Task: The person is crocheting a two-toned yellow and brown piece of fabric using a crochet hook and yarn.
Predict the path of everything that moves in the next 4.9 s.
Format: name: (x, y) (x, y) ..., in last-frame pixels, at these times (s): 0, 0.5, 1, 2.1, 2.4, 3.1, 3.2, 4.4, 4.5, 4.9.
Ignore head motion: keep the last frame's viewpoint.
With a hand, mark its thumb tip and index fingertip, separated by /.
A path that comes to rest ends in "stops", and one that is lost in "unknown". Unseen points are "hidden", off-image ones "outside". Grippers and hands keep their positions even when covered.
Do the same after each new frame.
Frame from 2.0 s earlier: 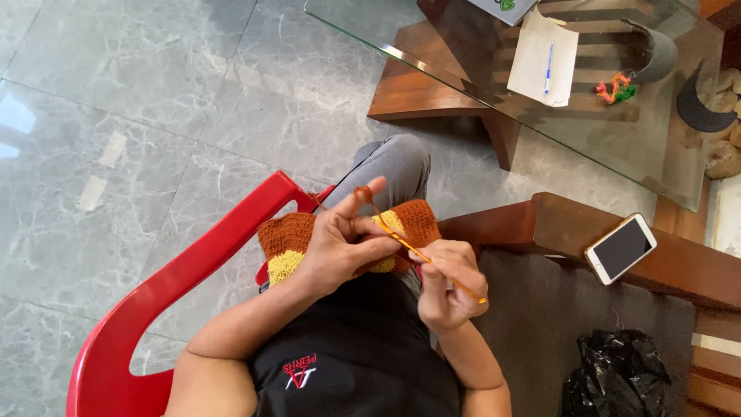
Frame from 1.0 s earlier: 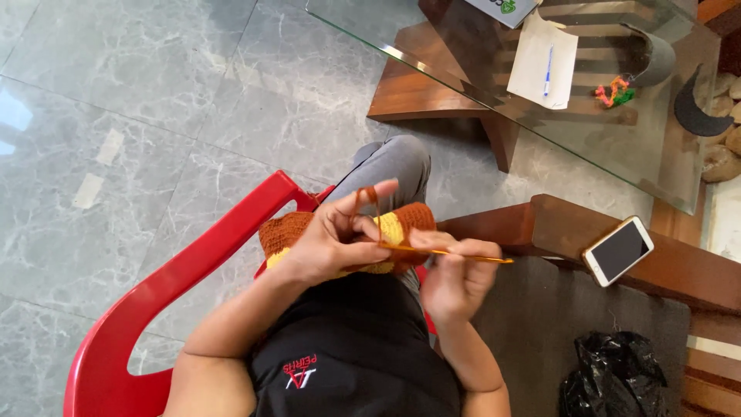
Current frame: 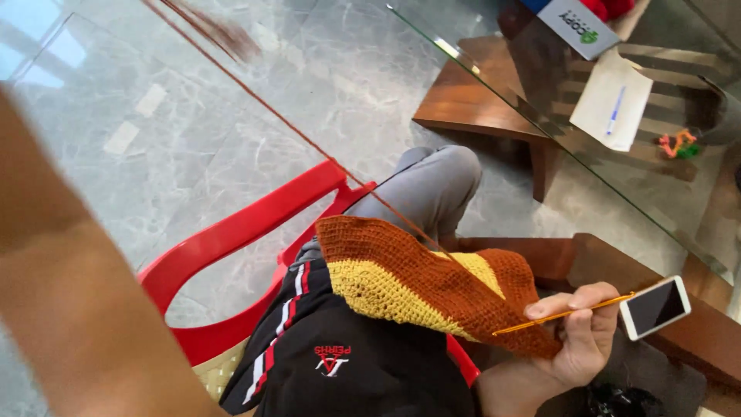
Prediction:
orange crochet hook: (563, 314) (547, 292) (515, 260) (482, 278) (482, 272) (465, 273) (465, 275) (448, 280) (438, 276) (477, 296)
brown and yellow crocheted fabric: (434, 284) (439, 268) (409, 260) (404, 286) (402, 283) (410, 266) (408, 262) (395, 254) (397, 254) (403, 270)
brown yarn strand: (295, 130) (275, 129) hidden (437, 216) (415, 231) (416, 217) (415, 217) (395, 213) (402, 212) (395, 217)
left hand: (205, 22)/(216, 23) (225, 134)/(221, 142) (406, 193)/(453, 165) (436, 222)/(455, 200) (408, 237)/(434, 250) (436, 292)/(427, 200) (432, 288)/(431, 206) (418, 254)/(412, 197) (427, 267)/(419, 198) (415, 264)/(420, 214)
right hand: (583, 312)/(576, 306) (563, 288)/(561, 284) (531, 255)/(533, 253) (499, 268)/(497, 268) (500, 263)/(498, 260) (455, 280)/(466, 289) (460, 274)/(462, 284) (435, 271)/(441, 273) (429, 280)/(433, 284) (476, 296)/(478, 298)

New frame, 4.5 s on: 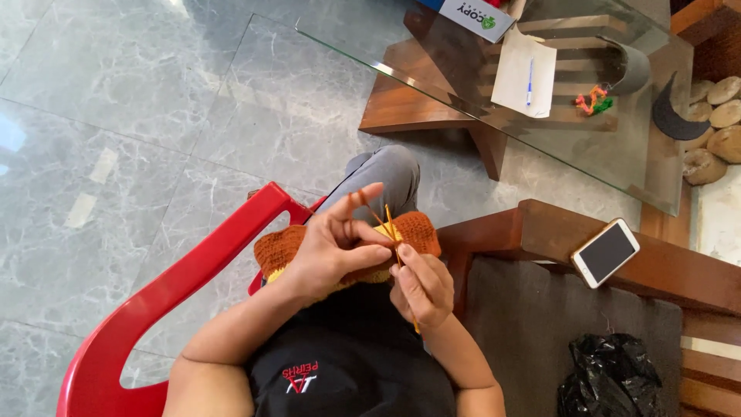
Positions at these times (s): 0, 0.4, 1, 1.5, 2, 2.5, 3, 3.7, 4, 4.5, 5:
orange crochet hook: (402, 265) (440, 283) (445, 246) (401, 252) (449, 264) (408, 249) (430, 279) (450, 271) (426, 246) (437, 246) (406, 250)
brown and yellow crocheted fabric: (361, 246) (367, 262) (362, 250) (365, 250) (368, 258) (366, 248) (371, 261) (365, 267) (362, 249) (358, 263) (363, 247)
brown yarn strand: (365, 203) (357, 209) (368, 201) (362, 202) (362, 211) (362, 205) (369, 209) (366, 219) (379, 210) (345, 230) (357, 198)
left hand: (392, 257)/(382, 188) (380, 255)/(383, 204) (397, 264)/(384, 179) (398, 258)/(371, 178) (379, 258)/(387, 205) (395, 251)/(377, 183) (374, 264)/(389, 198) (369, 261)/(391, 222) (402, 265)/(399, 196) (330, 237)/(339, 255) (382, 265)/(369, 181)
right hand: (394, 270)/(398, 274) (438, 283)/(442, 285) (445, 242)/(444, 245) (395, 262)/(398, 265) (455, 266)/(453, 262) (407, 250)/(408, 256) (426, 285)/(426, 279) (460, 270)/(457, 267) (429, 242)/(427, 244) (448, 241)/(444, 244) (396, 247)/(405, 256)

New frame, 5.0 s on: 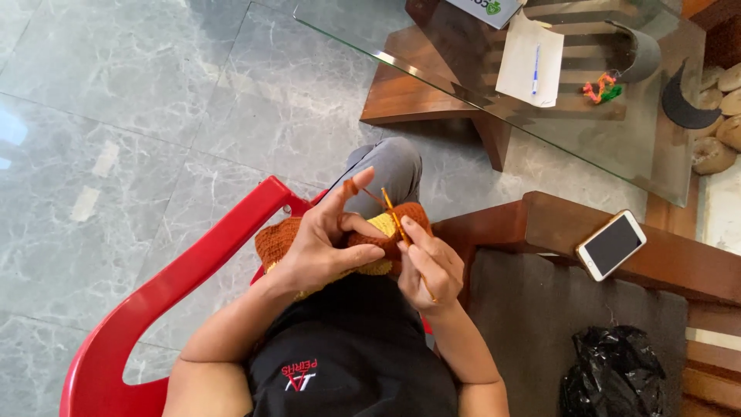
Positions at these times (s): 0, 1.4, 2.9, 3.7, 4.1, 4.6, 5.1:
orange crochet hook: (408, 243) (395, 241) (450, 263) (408, 252) (452, 263) (449, 248) (447, 250)
brown and yellow crocheted fabric: (364, 241) (363, 238) (367, 254) (369, 240) (371, 253) (357, 254) (355, 257)
brown yarn strand: (357, 190) (355, 192) (356, 206) (366, 194) (361, 199) (360, 211) (360, 213)
left hand: (383, 259)/(369, 172) (386, 242)/(372, 178) (379, 244)/(383, 207) (384, 252)/(380, 181) (375, 255)/(383, 189) (380, 235)/(383, 213) (383, 236)/(384, 219)
right hand: (397, 241)/(407, 250) (390, 249)/(388, 255) (450, 261)/(460, 266) (412, 255)/(407, 267) (454, 265)/(461, 267) (456, 249)/(460, 250) (451, 250)/(455, 249)

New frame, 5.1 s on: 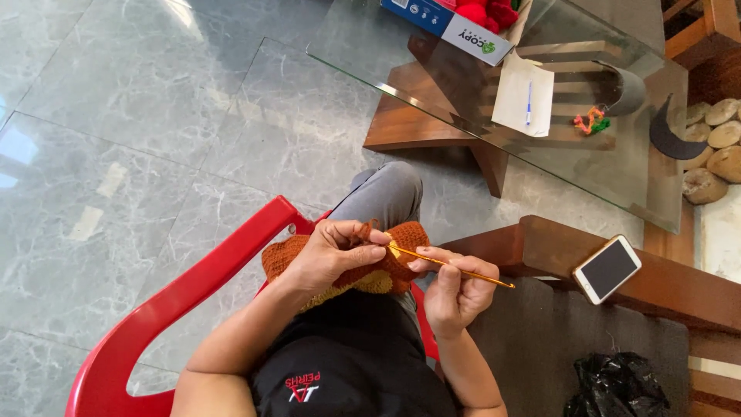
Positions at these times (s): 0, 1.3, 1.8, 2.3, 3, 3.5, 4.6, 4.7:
orange crochet hook: (449, 266) (423, 260) (421, 268) (417, 263) (438, 253) (446, 266) (442, 285) (450, 274)
brown yarn strand: (367, 231) (364, 208) (346, 197) (362, 215) (362, 221) (362, 223) (352, 228) (354, 228)
left hand: (388, 253)/(390, 237) (387, 262)/(379, 199) (370, 227)/(346, 173) (378, 267)/(381, 200) (381, 261)/(385, 217) (379, 258)/(383, 222) (376, 247)/(378, 234) (380, 248)/(379, 237)
right hand: (453, 266)/(457, 266) (424, 260)/(421, 259) (423, 268)/(419, 270) (417, 264)/(411, 274) (452, 253)/(441, 252) (452, 260)/(443, 267) (442, 280)/(439, 280) (451, 266)/(451, 272)

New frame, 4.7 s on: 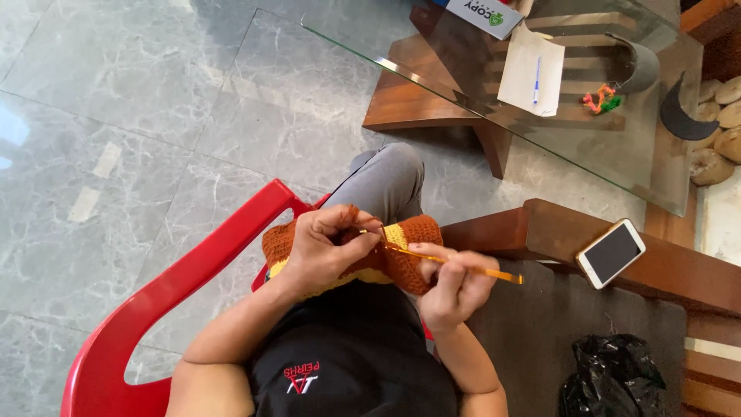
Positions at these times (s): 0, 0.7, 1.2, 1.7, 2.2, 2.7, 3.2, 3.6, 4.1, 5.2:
orange crochet hook: (453, 264) (428, 244) (429, 260) (423, 267) (425, 265) (438, 273) (428, 247) (433, 240) (441, 255) (445, 246)
brown and yellow crocheted fabric: (366, 262) (355, 252) (369, 245) (369, 247) (368, 246) (366, 259) (366, 245) (358, 255) (363, 244) (363, 259)
brown yarn strand: (353, 215) (347, 201) (367, 190) (373, 197) (373, 204) (370, 202) (378, 208) (347, 207) (365, 196) (358, 202)
left hand: (380, 237)/(379, 225) (350, 198)/(343, 210) (402, 251)/(369, 169) (387, 268)/(383, 183) (400, 260)/(388, 193) (374, 247)/(387, 194) (399, 256)/(398, 197) (351, 204)/(350, 200) (383, 259)/(382, 185) (376, 245)/(380, 201)
right hand: (454, 255)/(454, 262) (435, 239)/(432, 243) (427, 255)/(428, 250) (420, 269)/(419, 267) (413, 260)/(420, 262) (437, 278)/(438, 273) (432, 246)/(433, 247) (442, 236)/(441, 241) (429, 244)/(434, 252) (454, 245)/(449, 250)

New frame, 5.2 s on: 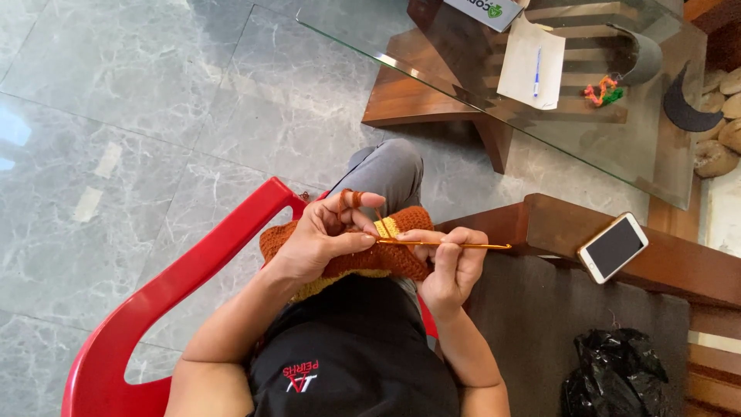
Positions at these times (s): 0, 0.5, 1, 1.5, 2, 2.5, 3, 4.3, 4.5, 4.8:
orange crochet hook: (443, 243) (401, 263) (435, 276) (427, 245) (430, 253) (401, 259) (447, 263) (446, 268) (432, 281) (439, 288)
brown yarn strand: (355, 200) (354, 199) (347, 207) (366, 214) (349, 208) (371, 196) (363, 209) (374, 213) (373, 208) (370, 214)
left hand: (375, 243)/(378, 199) (382, 235)/(378, 189) (370, 240)/(369, 216) (383, 255)/(386, 226) (340, 223)/(376, 206) (400, 268)/(383, 180) (374, 258)/(390, 210) (380, 269)/(401, 211) (384, 267)/(396, 202) (374, 264)/(394, 218)
right hand: (452, 242)/(448, 247) (392, 258)/(393, 264) (432, 276)/(442, 280) (436, 243)/(443, 246) (442, 249)/(449, 249) (395, 270)/(398, 277) (458, 262)/(468, 266) (456, 271)/(461, 272) (431, 283)/(438, 283) (442, 296)/(445, 292)

